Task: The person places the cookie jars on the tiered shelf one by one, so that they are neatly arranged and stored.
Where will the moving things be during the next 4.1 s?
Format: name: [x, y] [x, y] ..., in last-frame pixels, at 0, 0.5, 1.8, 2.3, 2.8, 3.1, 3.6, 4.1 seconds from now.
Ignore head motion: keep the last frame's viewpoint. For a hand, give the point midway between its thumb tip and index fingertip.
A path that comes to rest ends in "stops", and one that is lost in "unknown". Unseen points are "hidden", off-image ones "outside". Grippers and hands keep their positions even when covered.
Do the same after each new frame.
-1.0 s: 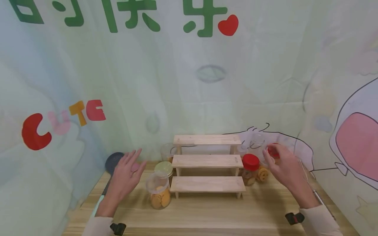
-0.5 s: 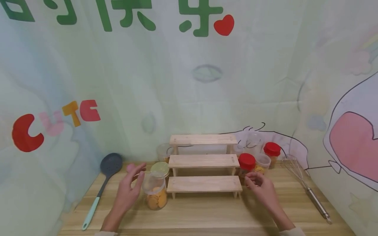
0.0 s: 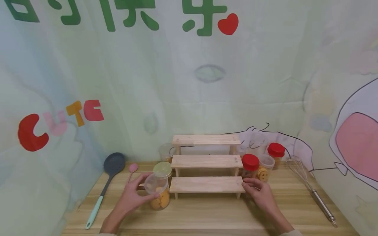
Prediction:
clear plastic cookie jar: [158, 193] [158, 192] [204, 137] [217, 131] [221, 129] [225, 128] stops
left hand: [151, 182] [152, 182] [197, 129] [209, 124] [212, 132] [215, 132] [216, 133] [211, 135]

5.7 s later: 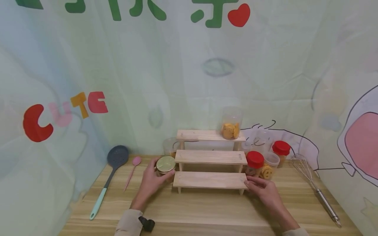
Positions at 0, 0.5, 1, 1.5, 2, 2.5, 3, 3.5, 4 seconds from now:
glass cookie jar with gold lid: [166, 168] [166, 169] [163, 166] [155, 157] [169, 142] [192, 130] [202, 129] [206, 127] [209, 126]
left hand: [162, 163] [162, 166] [158, 162] [151, 151] [164, 137] [185, 125] [194, 124] [196, 128] [199, 128]

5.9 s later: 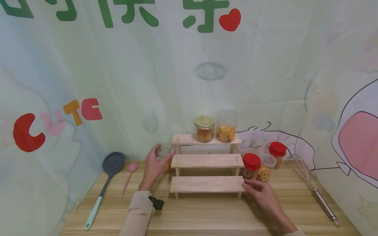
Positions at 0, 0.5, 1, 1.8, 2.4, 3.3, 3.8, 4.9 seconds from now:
clear plastic cookie jar: [166, 158] [165, 158] [160, 147] [168, 124] [183, 128] [186, 126] stops
left hand: [160, 147] [159, 148] [154, 137] [158, 113] [173, 115] [177, 130] [176, 132] [166, 171]
right hand: [235, 182] [235, 182] [235, 181] [235, 182] [235, 182] [235, 181] [235, 181] [246, 158]

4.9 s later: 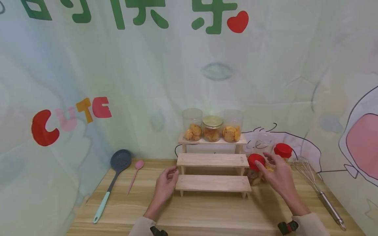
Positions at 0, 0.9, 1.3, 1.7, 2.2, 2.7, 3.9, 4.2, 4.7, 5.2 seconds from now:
cookie jar with red lid: [255, 169] [255, 169] [258, 165] [261, 157] [242, 152] [214, 149] [201, 148] stops
right hand: [251, 158] [246, 159] [251, 153] [253, 145] [234, 140] [206, 139] [196, 137] [221, 142] [265, 155] [264, 161]

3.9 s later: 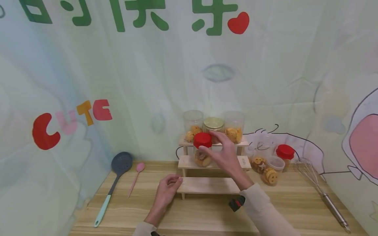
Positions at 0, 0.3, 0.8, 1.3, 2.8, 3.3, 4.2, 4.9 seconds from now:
small cookie jar with translucent lid: [273, 170] [273, 170] [273, 170] [274, 171] [257, 155] [230, 153] [216, 150] [217, 150]
right hand: [198, 139] [223, 143] [267, 156] [266, 163] [251, 144] [222, 145] [209, 142] [242, 149]

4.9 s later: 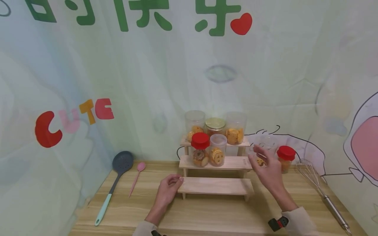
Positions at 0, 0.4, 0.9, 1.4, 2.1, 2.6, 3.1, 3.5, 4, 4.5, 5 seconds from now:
cookie jar with red lid: [285, 159] [285, 159] [284, 159] [284, 159] [286, 161] [286, 162] [281, 156] [265, 151] [241, 150] [234, 150] [234, 150]
right hand: [244, 150] [277, 145] [282, 147] [280, 151] [282, 153] [281, 154] [275, 149] [260, 143] [235, 142] [227, 141] [228, 143]

